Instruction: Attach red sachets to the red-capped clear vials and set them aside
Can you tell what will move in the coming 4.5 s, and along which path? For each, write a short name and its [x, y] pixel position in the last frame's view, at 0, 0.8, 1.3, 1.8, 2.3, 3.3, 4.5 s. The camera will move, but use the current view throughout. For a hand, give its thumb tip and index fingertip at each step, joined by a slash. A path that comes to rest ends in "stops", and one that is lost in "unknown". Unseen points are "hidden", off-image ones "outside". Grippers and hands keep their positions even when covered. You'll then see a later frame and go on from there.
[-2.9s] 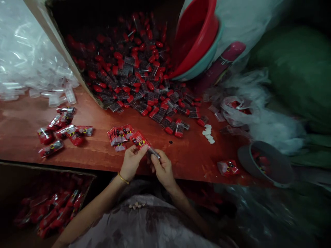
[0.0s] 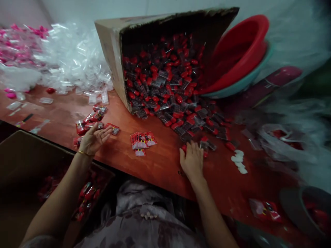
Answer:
red-capped clear vial: [185, 148] [180, 152] [183, 154] [184, 154] [185, 154] [179, 155] [173, 163]
red printed sachet: hidden hidden [151, 134] [158, 140] [157, 140] [155, 146] [158, 149]
left hand: [101, 124]/[108, 128] [151, 142]/[153, 139] [151, 139]/[154, 135] [162, 140]/[162, 141] [165, 143]/[161, 144] [155, 142]/[152, 146] [167, 153]/[161, 150]
right hand: [183, 148]/[187, 142] [180, 152]/[180, 148] [175, 150]/[172, 146] [166, 141]/[164, 147] [165, 145]/[159, 145] [177, 158]/[180, 155] [173, 163]/[172, 161]

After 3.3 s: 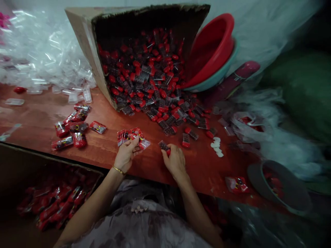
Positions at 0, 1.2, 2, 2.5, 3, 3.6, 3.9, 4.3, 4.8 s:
red-capped clear vial: [165, 147] [159, 155] [159, 148] [158, 150] [159, 158] [159, 156] [155, 152] [148, 150] [145, 147]
left hand: [140, 137]/[138, 142] [153, 146]/[147, 144] [148, 145]/[143, 149] [140, 140]/[136, 145] [147, 142]/[144, 149] [155, 151]/[151, 147] [153, 149]/[150, 148] [149, 146]/[148, 145] [150, 152]/[152, 154]
right hand: [164, 150]/[166, 148] [159, 156]/[158, 154] [154, 152]/[155, 146] [158, 155]/[159, 147] [158, 165]/[160, 153] [157, 160]/[159, 150] [154, 157]/[155, 148] [152, 158]/[151, 150] [145, 155]/[153, 157]

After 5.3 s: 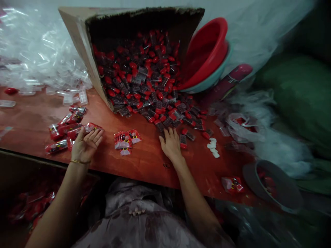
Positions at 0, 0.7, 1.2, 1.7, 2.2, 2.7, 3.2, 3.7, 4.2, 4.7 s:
red-capped clear vial: hidden [163, 152] [165, 149] [167, 147] [167, 147] [167, 151] [156, 162] [151, 157] [154, 153] [151, 150]
red printed sachet: hidden hidden [139, 137] [144, 143] [143, 146] [143, 145] [146, 149] [143, 148] [145, 144] [147, 145]
left hand: [89, 128]/[96, 129] [138, 143]/[139, 141] [139, 140]/[140, 135] [145, 146]/[145, 147] [145, 146]/[142, 146] [145, 143]/[144, 146] [149, 148]/[147, 149] [154, 153]/[151, 153] [155, 152]/[156, 149] [154, 154]/[156, 157]
right hand: [161, 137]/[163, 130] [159, 154]/[159, 148] [155, 150]/[153, 145] [151, 144]/[149, 151] [156, 148]/[155, 149] [170, 156]/[167, 152] [162, 163]/[156, 163] [157, 159]/[152, 158] [155, 159]/[152, 155] [157, 155]/[152, 156]

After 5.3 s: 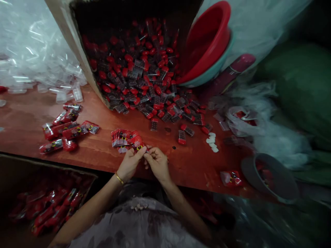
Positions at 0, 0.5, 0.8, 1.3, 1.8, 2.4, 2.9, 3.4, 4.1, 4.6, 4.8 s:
red-capped clear vial: [142, 146] [107, 142] [87, 140] stops
red printed sachet: [138, 143] [107, 140] [89, 138] stops
red-capped clear vial: [182, 137] [177, 139] [172, 141] [174, 141] [174, 141] [174, 141] [171, 146] [165, 160] [163, 158] [161, 152] [155, 152]
red printed sachet: hidden hidden hidden [154, 141] [162, 135] [153, 139] [150, 142] [154, 144] [153, 145] [152, 144] [145, 145]
left hand: [147, 148]/[150, 150] [85, 127]/[97, 127] [138, 142]/[138, 136] [148, 143]/[150, 136] [148, 140]/[147, 139] [155, 141]/[152, 144] [153, 138]/[151, 143] [157, 141]/[153, 146] [159, 147]/[155, 148] [160, 151]/[157, 148] [159, 148]/[158, 148]
right hand: [143, 153]/[146, 157] [174, 141]/[176, 134] [166, 145]/[169, 137] [153, 141]/[152, 141] [164, 138]/[161, 145] [160, 143]/[154, 147] [177, 145]/[170, 140] [171, 161]/[167, 162] [168, 158]/[163, 159] [166, 154]/[161, 154] [160, 154]/[156, 155]

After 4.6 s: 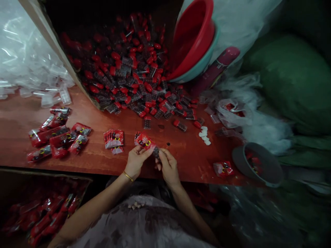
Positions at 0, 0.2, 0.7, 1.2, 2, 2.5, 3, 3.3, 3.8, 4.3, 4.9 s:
red-capped clear vial: [154, 150] [149, 151] [143, 144] [70, 125] stops
red printed sachet: [145, 143] [139, 144] [136, 140] [68, 124] stops
red-capped clear vial: [180, 125] [180, 125] [180, 125] [169, 133] [170, 139] [170, 139] [170, 139] [170, 139] [169, 139] [159, 154] [156, 158]
red printed sachet: [140, 138] [140, 138] [140, 138] [140, 138] [145, 135] [154, 132] [150, 133] [150, 133] [141, 133] [147, 139] [144, 139]
left hand: [153, 149]/[150, 146] [152, 146]/[152, 146] [149, 144]/[149, 144] [123, 130]/[123, 125] [147, 142]/[146, 138] [143, 139]/[140, 134] [141, 136]/[142, 124] [143, 133]/[145, 134] [145, 134]/[142, 138] [150, 137]/[147, 143] [148, 138]/[146, 145]
right hand: [160, 151]/[155, 152] [154, 152]/[150, 153] [146, 149]/[148, 149] [168, 136]/[169, 128] [151, 140]/[149, 145] [157, 137]/[156, 145] [155, 138]/[152, 142] [154, 138]/[151, 145] [170, 143]/[168, 133] [159, 158]/[157, 159] [156, 162]/[154, 163]

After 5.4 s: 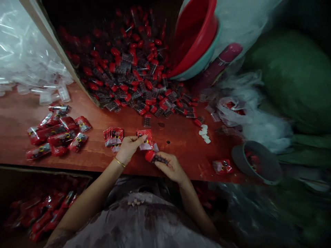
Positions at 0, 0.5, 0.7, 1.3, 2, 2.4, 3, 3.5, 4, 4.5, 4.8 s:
red-capped clear vial: [156, 158] [155, 158] [156, 157] [157, 153] [154, 145] [148, 142] [81, 116] stops
red printed sachet: [145, 139] [147, 141] [147, 143] [148, 139] [148, 138] [143, 137] [79, 114] stops
red printed sachet: [155, 147] [155, 147] [155, 147] [155, 147] [155, 147] [155, 147] [155, 147] [152, 148] [155, 141] [152, 147] [149, 139]
left hand: [149, 136]/[144, 145] [150, 136]/[144, 147] [150, 137]/[144, 149] [153, 145]/[150, 146] [152, 146]/[151, 145] [151, 147]/[151, 149] [83, 118]/[94, 119] [151, 149]/[150, 146] [152, 146]/[150, 139] [152, 147]/[151, 150] [147, 140]/[145, 144]
right hand: [155, 162]/[153, 164] [153, 162]/[152, 163] [154, 161]/[153, 162] [155, 158]/[153, 158] [153, 151]/[152, 151] [149, 150]/[152, 152] [158, 132]/[160, 130] [161, 130]/[164, 126] [157, 144]/[156, 150] [155, 143]/[153, 150] [158, 139]/[152, 142]

